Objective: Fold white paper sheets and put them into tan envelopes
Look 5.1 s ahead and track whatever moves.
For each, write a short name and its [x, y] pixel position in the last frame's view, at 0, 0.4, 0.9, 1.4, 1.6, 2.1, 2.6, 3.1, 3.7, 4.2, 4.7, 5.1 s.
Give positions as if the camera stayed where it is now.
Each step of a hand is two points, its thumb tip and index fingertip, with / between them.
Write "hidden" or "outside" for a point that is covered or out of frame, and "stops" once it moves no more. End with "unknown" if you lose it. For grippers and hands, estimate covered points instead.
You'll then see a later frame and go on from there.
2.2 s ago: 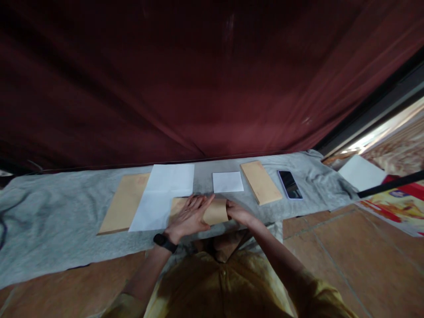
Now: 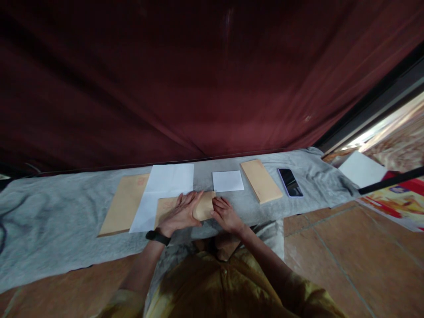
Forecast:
folded white paper: [228, 181] [228, 181] [228, 181] [228, 181] [228, 181] [226, 181] [228, 180] [234, 186] [230, 203] [229, 203] stops
right hand: [211, 214]/[207, 208] [210, 222]/[207, 212] [220, 225]/[214, 217] [234, 197]/[231, 189] [238, 187]/[241, 179] [235, 185]/[240, 181] [237, 185]/[240, 182] [244, 193]/[242, 189] [242, 205]/[239, 202] [240, 206]/[237, 205] [241, 206]/[240, 206] [240, 205]/[236, 205]

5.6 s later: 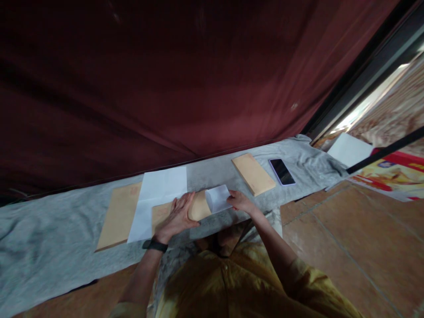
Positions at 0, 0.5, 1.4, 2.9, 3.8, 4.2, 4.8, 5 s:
tan envelope: [182, 213] [182, 212] [183, 212] [184, 213] [227, 177] [222, 178] [215, 179] [212, 182]
folded white paper: [217, 199] [214, 199] [209, 197] hidden hidden hidden hidden hidden
left hand: [197, 223]/[194, 193] [197, 223]/[195, 193] [197, 223]/[196, 193] [197, 222]/[201, 210] [208, 211]/[204, 197] [207, 202]/[202, 195] [207, 201]/[205, 202] [204, 203]/[202, 204]
right hand: [229, 203]/[224, 202] [223, 204]/[219, 204] [212, 204]/[209, 207] [212, 194]/[209, 195] [224, 198]/[228, 199] unknown

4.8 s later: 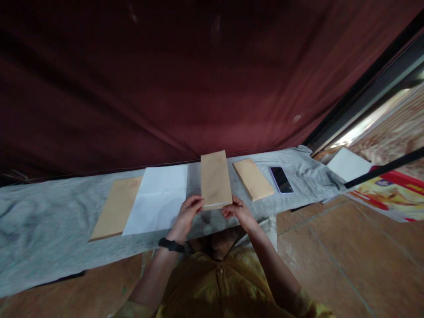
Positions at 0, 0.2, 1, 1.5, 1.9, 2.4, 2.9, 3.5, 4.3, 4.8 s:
left hand: [206, 201]/[204, 201] [203, 203]/[201, 203] [206, 210]/[209, 203] [205, 214]/[213, 208] [208, 215]/[213, 212] [209, 214]/[213, 212] [208, 208]/[210, 210] [213, 219]/[218, 209] [214, 226]/[217, 209] [212, 223]/[212, 208]
right hand: [225, 209]/[225, 207] [221, 209]/[222, 209] [226, 208]/[227, 203] [220, 209]/[217, 204] [220, 209]/[217, 207] [222, 212]/[219, 208] [223, 207]/[221, 207] [223, 206]/[221, 206] [213, 221]/[211, 206] [216, 221]/[214, 207]

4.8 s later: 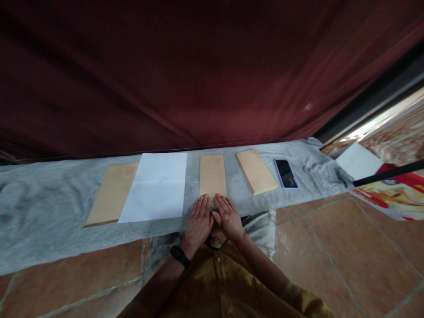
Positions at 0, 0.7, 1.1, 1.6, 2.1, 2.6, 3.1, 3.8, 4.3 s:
left hand: [210, 215]/[210, 200] [205, 201]/[206, 202] [205, 199]/[206, 198] [214, 200]/[216, 191] [216, 204]/[218, 191] [215, 204]/[217, 190] [214, 205]/[214, 191] [214, 204]/[211, 190] [216, 203]/[215, 190]
right hand: [214, 213]/[213, 199] [225, 195]/[224, 186] [221, 190]/[219, 184] [223, 186]/[222, 179] [217, 195]/[214, 185] [215, 203]/[214, 191] [218, 202]/[218, 191] [224, 201]/[223, 190] [221, 199]/[219, 189]

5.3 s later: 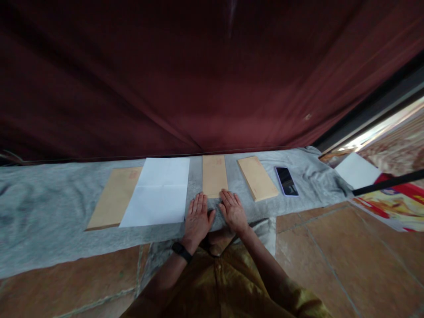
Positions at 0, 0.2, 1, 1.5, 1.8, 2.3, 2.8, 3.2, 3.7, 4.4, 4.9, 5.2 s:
left hand: [212, 212]/[206, 197] [212, 211]/[206, 196] [211, 205]/[215, 195] [206, 206]/[208, 195] [206, 206]/[208, 195] [216, 207]/[220, 196] [213, 206]/[216, 196] [211, 206]/[212, 194] [209, 206]/[211, 194] [207, 204]/[208, 193] [207, 195]/[205, 185] [208, 193]/[203, 183]
right hand: [220, 206]/[220, 194] [222, 206]/[221, 193] [221, 205]/[218, 196] [225, 203]/[222, 195] [226, 203]/[223, 195] [225, 204]/[221, 195] [225, 204]/[222, 195] [227, 203]/[224, 195] [212, 205]/[210, 194] [217, 206]/[216, 193] stops

